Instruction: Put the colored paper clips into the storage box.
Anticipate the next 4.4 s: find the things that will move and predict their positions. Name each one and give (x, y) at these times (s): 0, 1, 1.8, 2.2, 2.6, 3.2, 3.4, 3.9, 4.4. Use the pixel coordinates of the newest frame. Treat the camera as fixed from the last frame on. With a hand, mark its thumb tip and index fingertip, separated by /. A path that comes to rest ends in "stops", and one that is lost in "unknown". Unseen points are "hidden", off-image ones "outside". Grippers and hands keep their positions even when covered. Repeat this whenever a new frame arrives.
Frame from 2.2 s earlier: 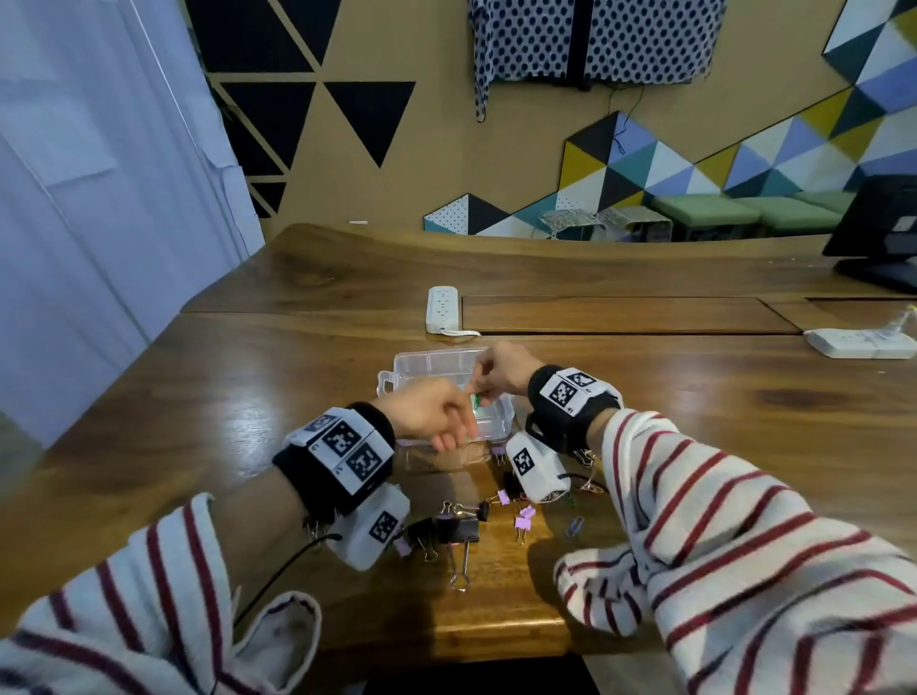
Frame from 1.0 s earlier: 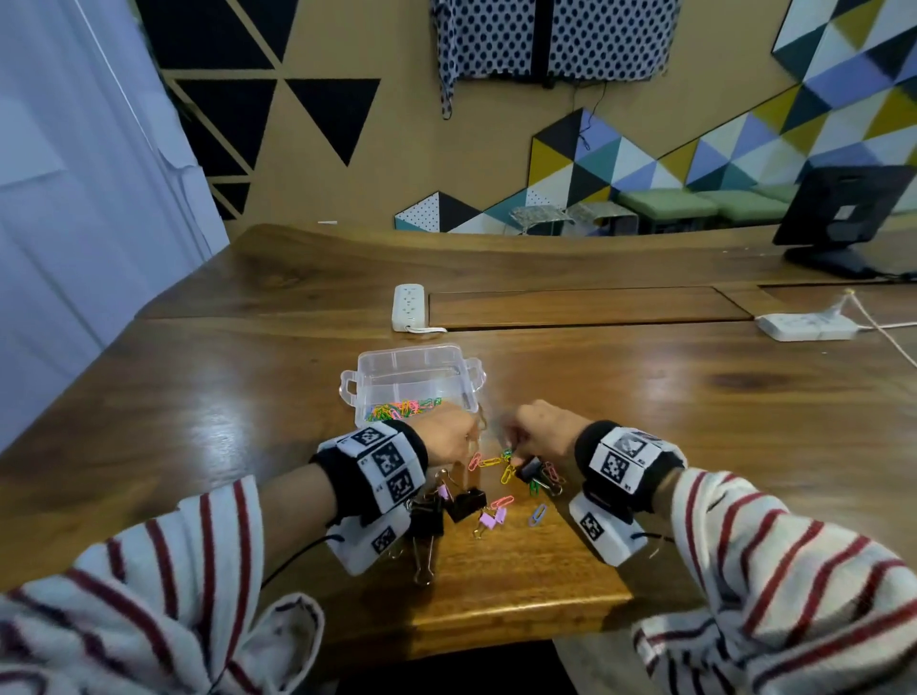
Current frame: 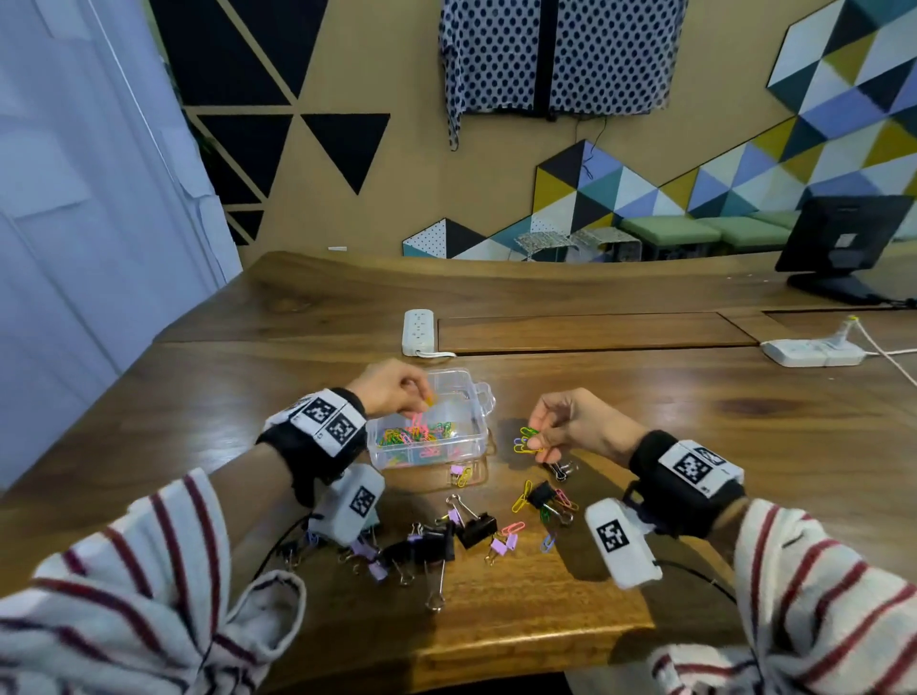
left hand: (426, 407)/(431, 404) (468, 457)/(477, 455) (470, 451)/(492, 444) (499, 484)/(504, 481) (529, 504)/(534, 514) (451, 389)/(460, 390) (432, 401)/(435, 400) (403, 403)/(422, 408) (537, 499)/(538, 470)
right hand: (532, 446)/(534, 434) (540, 485)/(518, 479) (514, 496)/(504, 501) (539, 474)/(528, 481) (563, 536)/(538, 524) (552, 492)/(548, 493) (499, 402)/(491, 397) (461, 400)/(442, 406) (596, 477)/(587, 476)

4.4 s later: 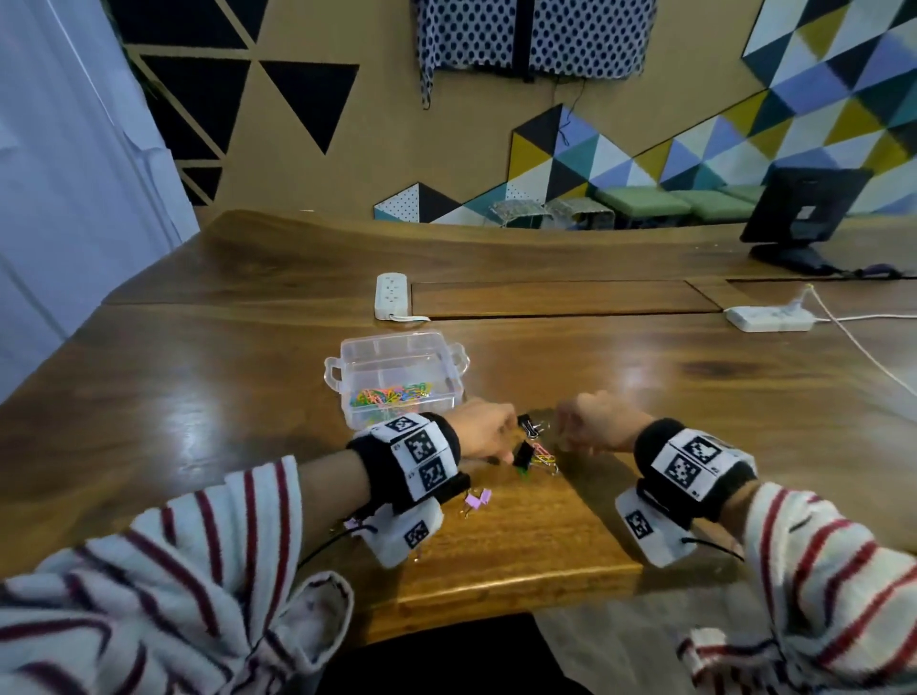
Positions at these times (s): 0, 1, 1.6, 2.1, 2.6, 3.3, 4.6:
large black binder clip: (415, 499) (415, 499) (415, 499) (445, 486) (274, 461) hidden hidden
black binder clip: (523, 454) (458, 436) stops
left hand: (511, 456)/(512, 429) (405, 424)/(417, 431) (407, 495)/(419, 487) (436, 493)/(434, 470) (262, 476)/(275, 453) (273, 471)/(323, 472) (246, 487)/(254, 469)
right hand: (567, 435)/(558, 435) (542, 459)/(536, 459) (531, 445)/(520, 450) (514, 477)/(513, 466) (464, 476)/(448, 472) (316, 475)/(316, 468) (226, 466)/(225, 475)

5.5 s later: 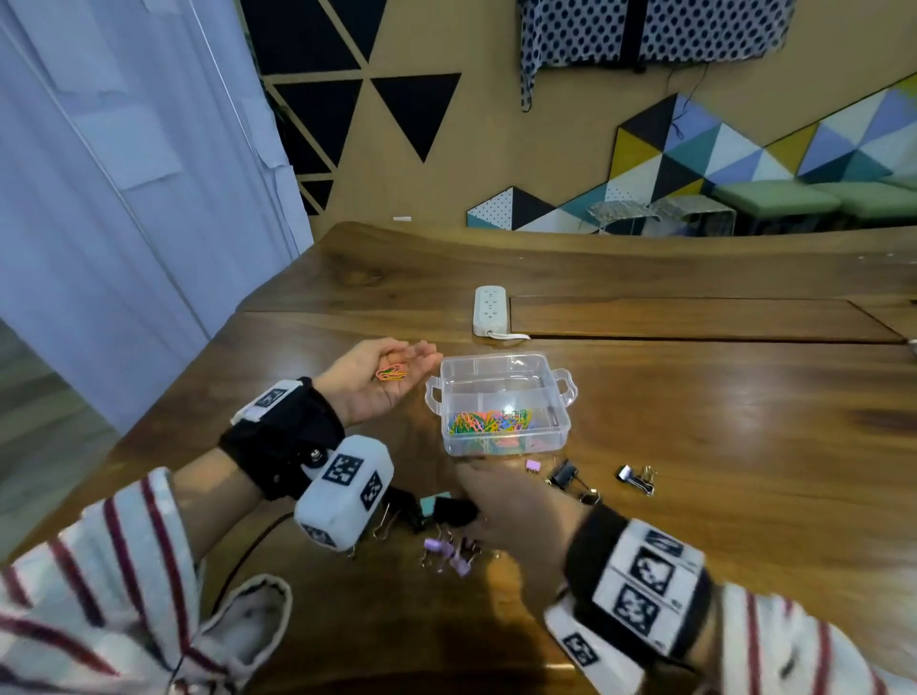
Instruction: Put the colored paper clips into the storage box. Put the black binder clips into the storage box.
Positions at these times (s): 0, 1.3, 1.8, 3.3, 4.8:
teal binder clip: (434, 504) (434, 504) (434, 504) (434, 504) (574, 418)
large black binder clip: (401, 503) (401, 503) (401, 503) (323, 488) hidden
black binder clip: (563, 474) (563, 474) hidden (557, 368) hidden
black binder clip: (456, 510) (513, 390) (507, 402) (473, 403) (473, 403)
left hand: (406, 346)/(425, 349) (452, 459)/(484, 448) (352, 489)/(379, 464) (319, 475)/(352, 462) (447, 379)/(467, 373)
right hand: (456, 519)/(449, 489) (523, 388)/(528, 389) (507, 386)/(515, 394) (562, 389)/(554, 377) (563, 433)/(565, 426)

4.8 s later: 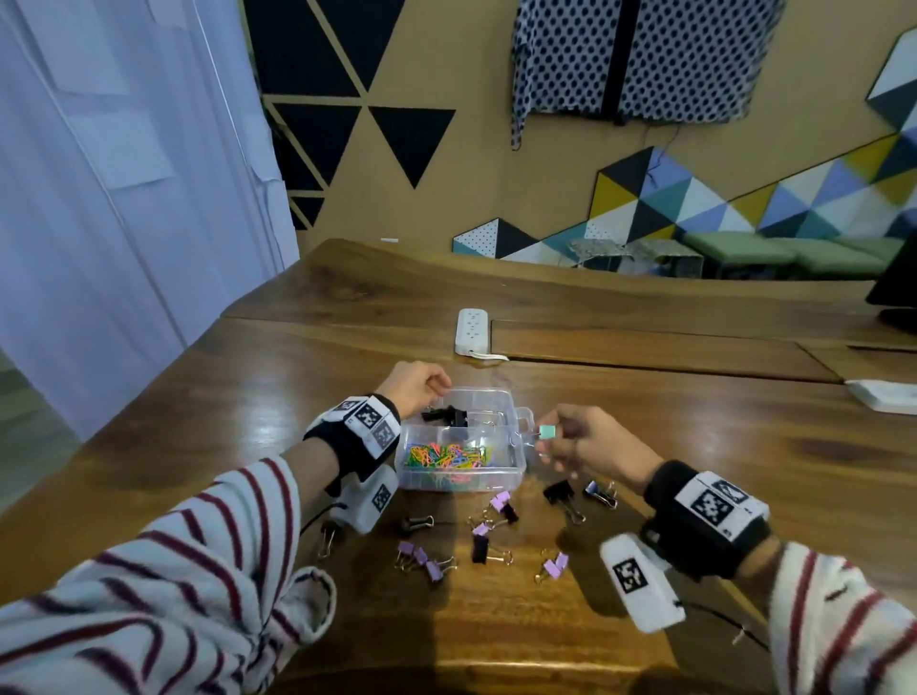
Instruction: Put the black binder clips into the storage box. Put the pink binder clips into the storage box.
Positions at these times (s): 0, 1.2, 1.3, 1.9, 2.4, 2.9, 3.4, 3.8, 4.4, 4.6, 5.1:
teal binder clip: (546, 431) (499, 437) stops
black binder clip: (559, 492) (554, 495) (553, 493) (494, 391) (497, 416) stops
small black binder clip: (596, 493) (596, 493) (596, 493) (596, 493) (596, 493) (582, 500) (555, 445) (479, 386) (492, 387) (494, 412) hidden
small black binder clip: (413, 524) (413, 524) (413, 524) (413, 524) (438, 519) (424, 505) (427, 379) (427, 380) (428, 383) hidden hidden
left hand: (429, 391)/(448, 387) (357, 553)/(369, 484) (355, 559)/(364, 494) (374, 538)/(372, 514) (434, 523)/(436, 499) (420, 517)/(430, 501) (424, 385)/(428, 373) (464, 377)/(467, 373) (429, 393)/(434, 386) (429, 402)/(434, 389) (413, 614)/(425, 523)
right hand: (536, 446)/(538, 439) (551, 499)/(546, 465) (539, 507)/(536, 481) (487, 404)/(485, 406) (601, 459)/(598, 443) (590, 511)/(583, 495) (565, 449)/(556, 455) (492, 386)/(481, 384) (508, 390)/(494, 387) (500, 403)/(492, 401) (540, 580)/(546, 523)

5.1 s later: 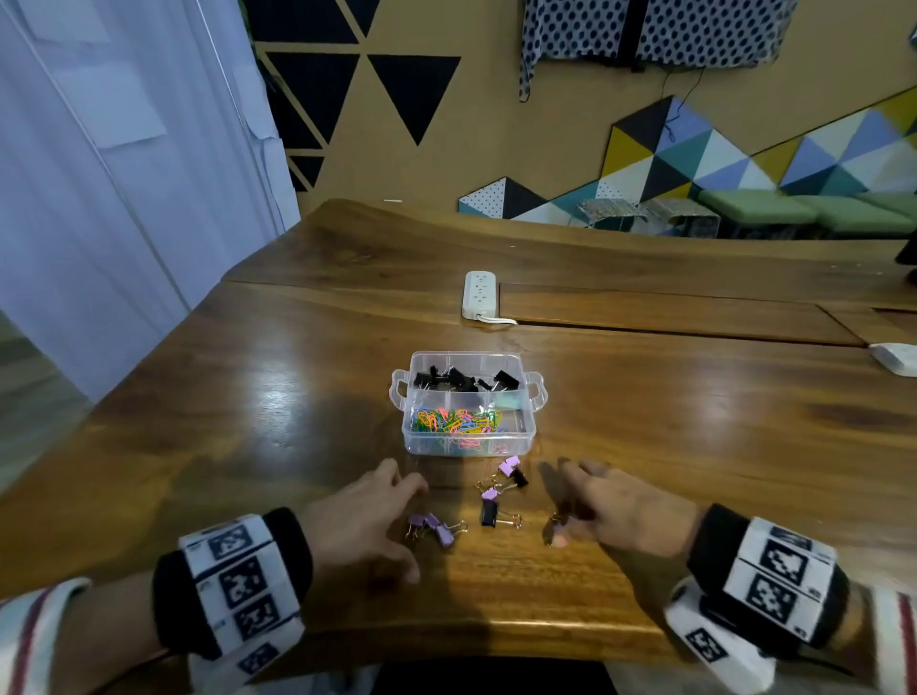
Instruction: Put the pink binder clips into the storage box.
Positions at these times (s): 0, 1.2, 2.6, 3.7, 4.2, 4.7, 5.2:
small black binder clip: (489, 513) (489, 513) (489, 513) (489, 513) (511, 557) (515, 553) hidden
small black binder clip: (519, 477) (519, 477) (519, 477) (520, 478) (537, 480) (555, 481) (571, 477)
pink binder clip: (444, 535) (444, 535) (444, 535) (471, 540) (472, 531) (474, 523) (475, 516)
left hand: (423, 574)/(433, 487) (449, 464)/(445, 456) (441, 530)/(458, 466) (471, 531)/(481, 516) (490, 554)/(535, 521) (513, 563)/(517, 541) (456, 348)/(451, 340)
right hand: (549, 543)/(555, 487) (541, 522)/(536, 510) (494, 355)/(474, 359) (520, 493)/(516, 459) (538, 491)/(524, 466) (552, 491)/(539, 474) (571, 497)/(562, 490)

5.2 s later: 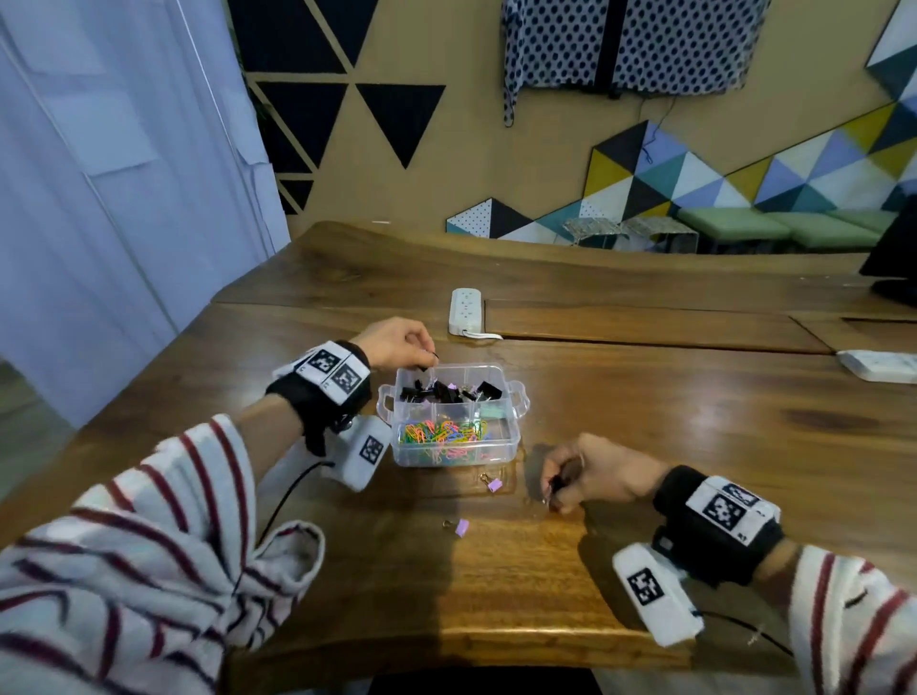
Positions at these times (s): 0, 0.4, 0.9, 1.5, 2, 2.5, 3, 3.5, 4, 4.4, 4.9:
clear plastic storage box: (453, 414) (453, 414) (451, 413) (452, 394) (472, 284) stops
small black binder clip: (555, 486) (545, 395) hidden hidden hidden hidden hidden hidden hidden hidden hidden
pink binder clip: (461, 526) (461, 526) (461, 526) (455, 507) hidden hidden hidden hidden hidden hidden hidden
left hand: (441, 363)/(435, 355) (420, 379)/(407, 352) (403, 420)/(399, 390) (399, 422)/(411, 403) (404, 423)/(406, 381) (399, 436)/(405, 399) (402, 453)/(411, 414) (401, 458)/(407, 417) (407, 461)/(408, 418) stops
right hand: (555, 505)/(545, 498) (547, 415)/(533, 404) (485, 392)/(472, 389) (452, 527)/(445, 487) (493, 521)/(481, 518) (502, 418)/(505, 410) (481, 423)/(471, 401) (547, 478)/(536, 455) (485, 494)/(443, 475) (539, 526)/(502, 502) (448, 497)/(413, 478)

